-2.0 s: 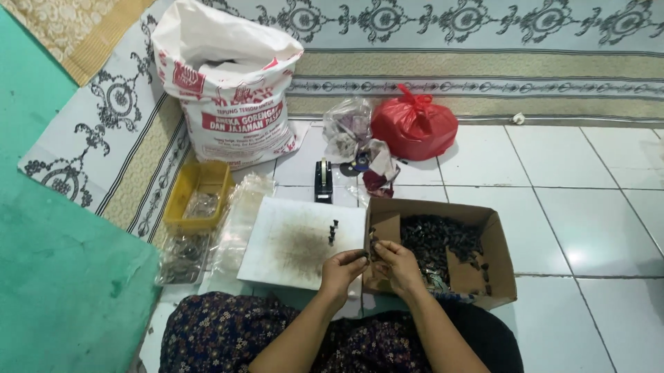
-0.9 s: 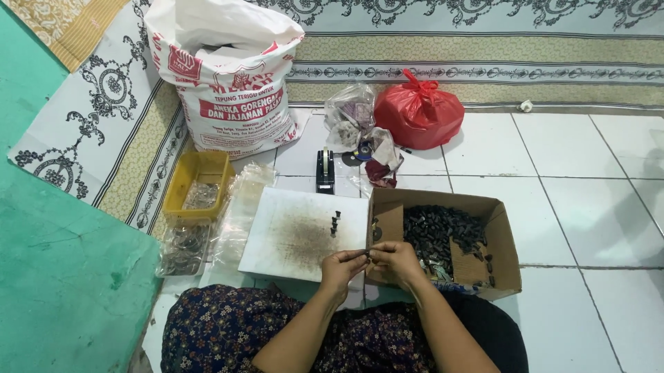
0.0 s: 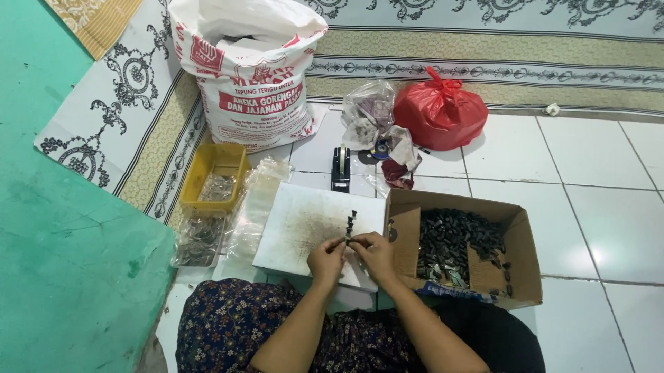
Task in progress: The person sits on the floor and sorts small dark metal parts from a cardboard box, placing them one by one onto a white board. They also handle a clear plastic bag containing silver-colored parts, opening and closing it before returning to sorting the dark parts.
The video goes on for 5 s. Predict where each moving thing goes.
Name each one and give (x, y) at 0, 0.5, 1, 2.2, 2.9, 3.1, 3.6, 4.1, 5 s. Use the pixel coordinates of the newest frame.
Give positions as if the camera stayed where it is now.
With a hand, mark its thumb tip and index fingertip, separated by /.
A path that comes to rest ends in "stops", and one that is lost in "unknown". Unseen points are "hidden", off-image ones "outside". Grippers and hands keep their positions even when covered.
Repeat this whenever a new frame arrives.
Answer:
small dark metal part: hidden hidden hidden hidden (435, 233) (425, 233) (406, 235) (388, 246) (352, 250)
left hand: (344, 245)/(342, 242) (337, 240)/(335, 233) (379, 233)/(382, 223) (430, 241)/(438, 235) (429, 239)/(427, 232) (420, 235)/(416, 222) (404, 245)/(397, 223) (387, 253)/(382, 238) (350, 256)/(348, 249)
right hand: (349, 244)/(352, 239) (350, 241)/(350, 236) (398, 237)/(401, 231) (447, 241)/(442, 238) (450, 230)/(446, 225) (432, 232)/(429, 228) (409, 236)/(410, 234) (395, 246)/(394, 247) (353, 255)/(352, 250)

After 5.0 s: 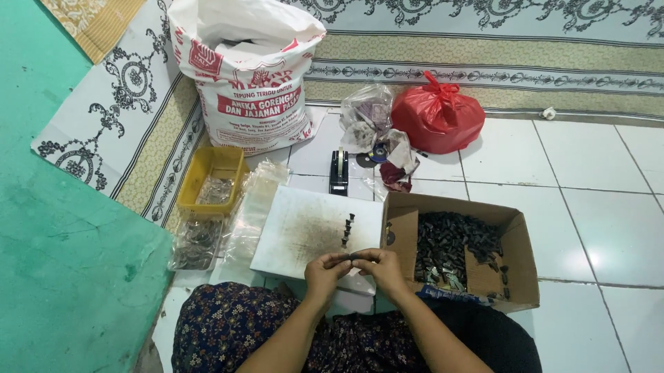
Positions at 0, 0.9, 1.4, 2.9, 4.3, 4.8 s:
small dark metal part: (352, 257) (360, 219) stops
small dark metal part: hidden hidden hidden (450, 240) (378, 260) (370, 250)
left hand: (350, 263)/(348, 256) (350, 251)/(352, 244) (405, 240)/(407, 234) (442, 239)/(440, 236) (376, 262)/(372, 259) (368, 254)/(368, 249)
right hand: (353, 262)/(352, 256) (361, 225)/(363, 220) (410, 227)/(408, 219) (454, 236)/(450, 232) (382, 258)/(380, 254) (371, 254)/(372, 248)

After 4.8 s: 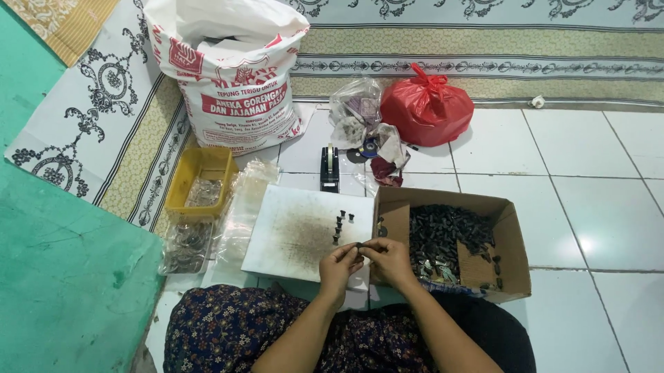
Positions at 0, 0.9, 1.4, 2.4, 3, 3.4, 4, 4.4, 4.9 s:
small dark metal part: (359, 246) (351, 223) stops
small dark metal part: hidden hidden hidden hidden (426, 234) (431, 239) (371, 235) stops
left hand: (358, 249)/(358, 244) (352, 249)/(354, 244) (385, 246)/(387, 243) (423, 230)/(426, 229) (430, 227)/(429, 231) (433, 236)/(432, 237) (365, 242)/(364, 232) stops
right hand: (361, 250)/(362, 243) (350, 226)/(352, 220) (391, 226)/(390, 219) (434, 236)/(433, 225) (432, 228)/(428, 233) (443, 229)/(441, 223) (387, 230)/(404, 237) (371, 239)/(377, 234) (370, 237)/(368, 228)

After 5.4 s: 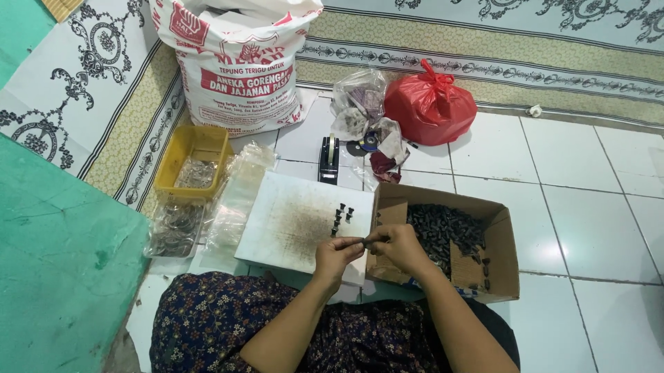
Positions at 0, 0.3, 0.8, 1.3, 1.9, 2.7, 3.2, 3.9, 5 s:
small dark metal part: (365, 241) (366, 243) (357, 241) (347, 228) (346, 225) stops
small dark metal part: hidden hidden hidden hidden hidden hidden hidden (411, 247) (393, 248)
left hand: (364, 245)/(361, 238) (365, 244)/(363, 239) (359, 243)/(357, 239) (350, 242)/(346, 234) (349, 240)/(344, 233) (422, 241)/(426, 236) (415, 242)/(419, 241) (412, 250)/(411, 247) (386, 251)/(387, 252)
right hand: (374, 248)/(366, 240) (368, 248)/(367, 239) (360, 246)/(360, 239) (349, 229)/(352, 223) (348, 229)/(348, 221) (430, 242)/(430, 235) (437, 244)/(428, 237) (420, 249)/(417, 245) (407, 241)/(404, 235)

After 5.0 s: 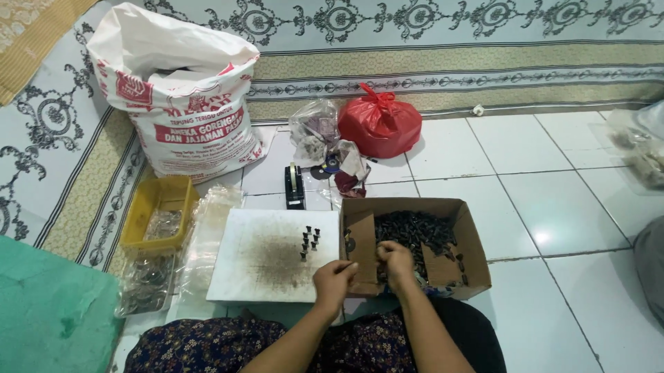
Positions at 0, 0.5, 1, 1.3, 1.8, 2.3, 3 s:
small dark metal part: (365, 261) (337, 266) (336, 266) (332, 267) (319, 265) (317, 248) hidden
left hand: (357, 265)/(358, 266) (334, 273)/(332, 263) (337, 270)/(333, 263) (332, 272)/(329, 266) (322, 268)/(320, 263) (302, 251)/(301, 243) (319, 250)/(322, 242)
right hand: (379, 252)/(375, 247) (345, 256)/(344, 253) (339, 262)/(341, 257) (335, 263)/(336, 260) (321, 265)/(322, 261) (317, 251)/(320, 243) (334, 256)/(335, 246)

